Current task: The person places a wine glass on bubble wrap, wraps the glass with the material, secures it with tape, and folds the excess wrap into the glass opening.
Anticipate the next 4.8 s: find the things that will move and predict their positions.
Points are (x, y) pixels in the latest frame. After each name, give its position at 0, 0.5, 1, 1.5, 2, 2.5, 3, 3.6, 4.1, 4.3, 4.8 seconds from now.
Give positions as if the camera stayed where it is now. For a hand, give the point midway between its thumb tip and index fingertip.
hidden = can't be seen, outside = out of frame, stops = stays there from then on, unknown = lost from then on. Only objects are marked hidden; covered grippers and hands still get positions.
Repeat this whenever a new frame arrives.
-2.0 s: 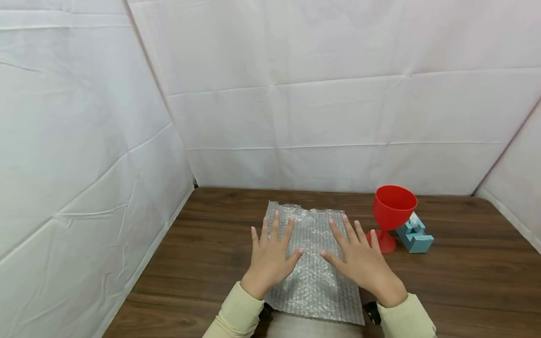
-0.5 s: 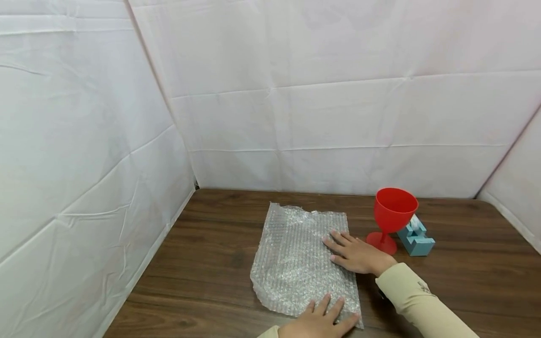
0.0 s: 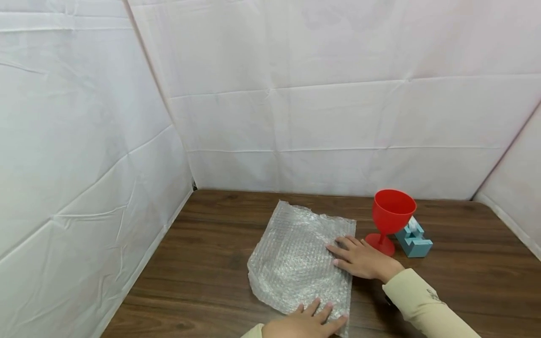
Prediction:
clear bubble wrap sheet: (303, 263) (306, 257) (309, 251) (311, 254) (314, 254) (313, 254) (319, 252) stops
red plastic wine glass: (390, 221) (390, 221) (390, 221) (390, 221) (390, 221) (390, 221) (390, 221) (390, 221) (390, 221) (390, 221) (402, 194)
left hand: (344, 329) (325, 316) (305, 307) (292, 305) (296, 302) (296, 303) (311, 262) (341, 199) (358, 189) (361, 188) (367, 188)
right hand: (331, 252) (336, 257) (344, 267) (345, 290) (347, 296) (348, 298) (356, 270) (395, 197) (397, 185) (393, 186) (388, 188)

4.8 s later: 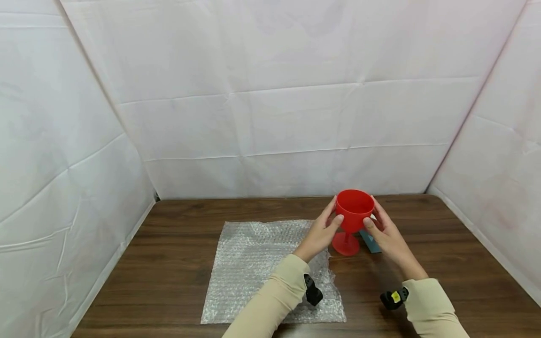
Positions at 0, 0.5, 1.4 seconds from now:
red plastic wine glass: (352, 221) (353, 219) (329, 221)
left hand: (340, 204) (341, 203) (315, 204)
right hand: (365, 206) (367, 204) (344, 202)

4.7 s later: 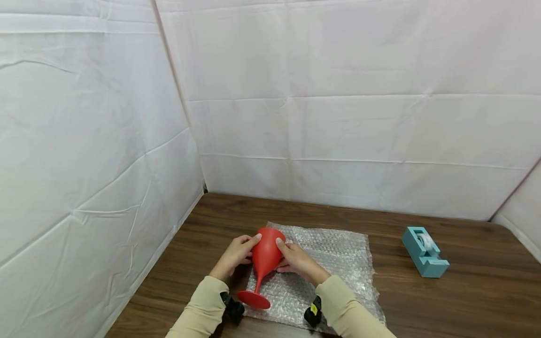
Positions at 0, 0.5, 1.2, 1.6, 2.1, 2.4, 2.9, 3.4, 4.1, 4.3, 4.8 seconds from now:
red plastic wine glass: (265, 261) (266, 261) (270, 261) (272, 263) (277, 263) (280, 264) (286, 265) (290, 266) (293, 267) stops
left hand: (261, 238) (263, 237) (266, 238) (267, 239) (268, 237) (270, 237) (274, 236) (277, 238) (282, 242) (283, 243) (286, 244)
right hand: (278, 243) (280, 243) (285, 244) (290, 244) (296, 242) (299, 243) (304, 247) (306, 250) (310, 244) stops

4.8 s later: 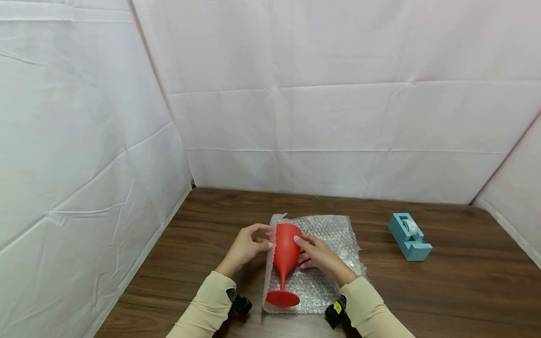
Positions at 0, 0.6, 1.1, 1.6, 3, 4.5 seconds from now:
red plastic wine glass: (287, 257) (291, 257) (294, 257) stops
left hand: (275, 235) (278, 234) (281, 234) (283, 233) (291, 231) (295, 230)
right hand: (298, 235) (303, 235) (305, 236) (309, 237) (314, 242) (313, 248)

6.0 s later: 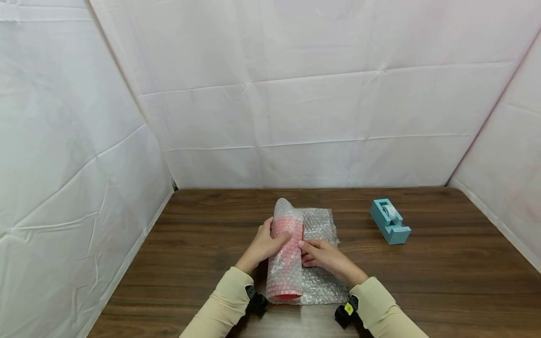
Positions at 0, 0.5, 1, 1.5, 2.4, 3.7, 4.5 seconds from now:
clear bubble wrap sheet: (300, 255) (301, 255) (302, 255) (305, 254) (307, 254) (312, 253) (315, 253)
red plastic wine glass: (287, 252) (289, 251) (292, 251) (295, 251) (299, 251) (304, 251) (308, 252)
left hand: (283, 223) (280, 221) (281, 224) (284, 225) (290, 225) (295, 223) (299, 225)
right hand: (300, 242) (303, 245) (306, 246) (309, 247) (314, 244) (323, 238) (328, 238)

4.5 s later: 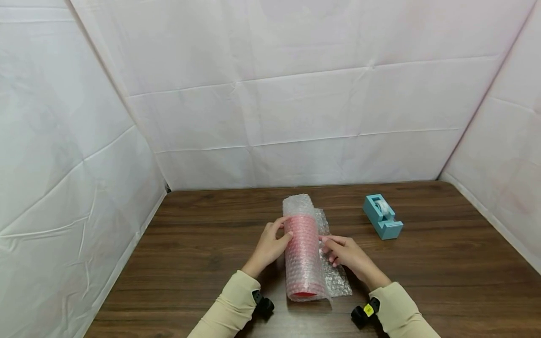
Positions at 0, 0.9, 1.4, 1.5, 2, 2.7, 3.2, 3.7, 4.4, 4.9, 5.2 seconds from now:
clear bubble wrap sheet: (309, 251) (313, 251) (314, 251) (314, 252) (315, 251) (316, 251) (316, 251) (315, 251) (308, 250) (299, 249) (295, 249)
left hand: (293, 223) (300, 222) (302, 222) (303, 223) (305, 222) (308, 223) (309, 222) (307, 222) (297, 222) (287, 223) (282, 226)
right hand: (322, 236) (323, 242) (323, 241) (323, 241) (324, 241) (330, 232) (328, 237) (326, 237) (322, 237) (316, 233) (312, 230)

